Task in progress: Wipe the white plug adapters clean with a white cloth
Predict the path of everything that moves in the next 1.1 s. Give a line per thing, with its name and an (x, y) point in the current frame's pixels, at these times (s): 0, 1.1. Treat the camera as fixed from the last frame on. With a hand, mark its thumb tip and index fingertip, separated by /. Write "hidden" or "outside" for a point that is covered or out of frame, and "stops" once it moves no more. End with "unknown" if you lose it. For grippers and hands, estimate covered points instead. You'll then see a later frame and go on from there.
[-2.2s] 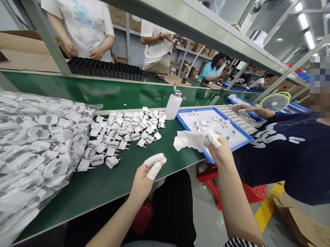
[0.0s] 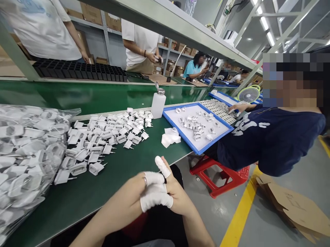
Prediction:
white wiping cloth: (156, 191) (163, 163)
left hand: (158, 185)/(160, 181) (124, 151)/(124, 152)
right hand: (156, 199)/(146, 201) (165, 155)/(162, 155)

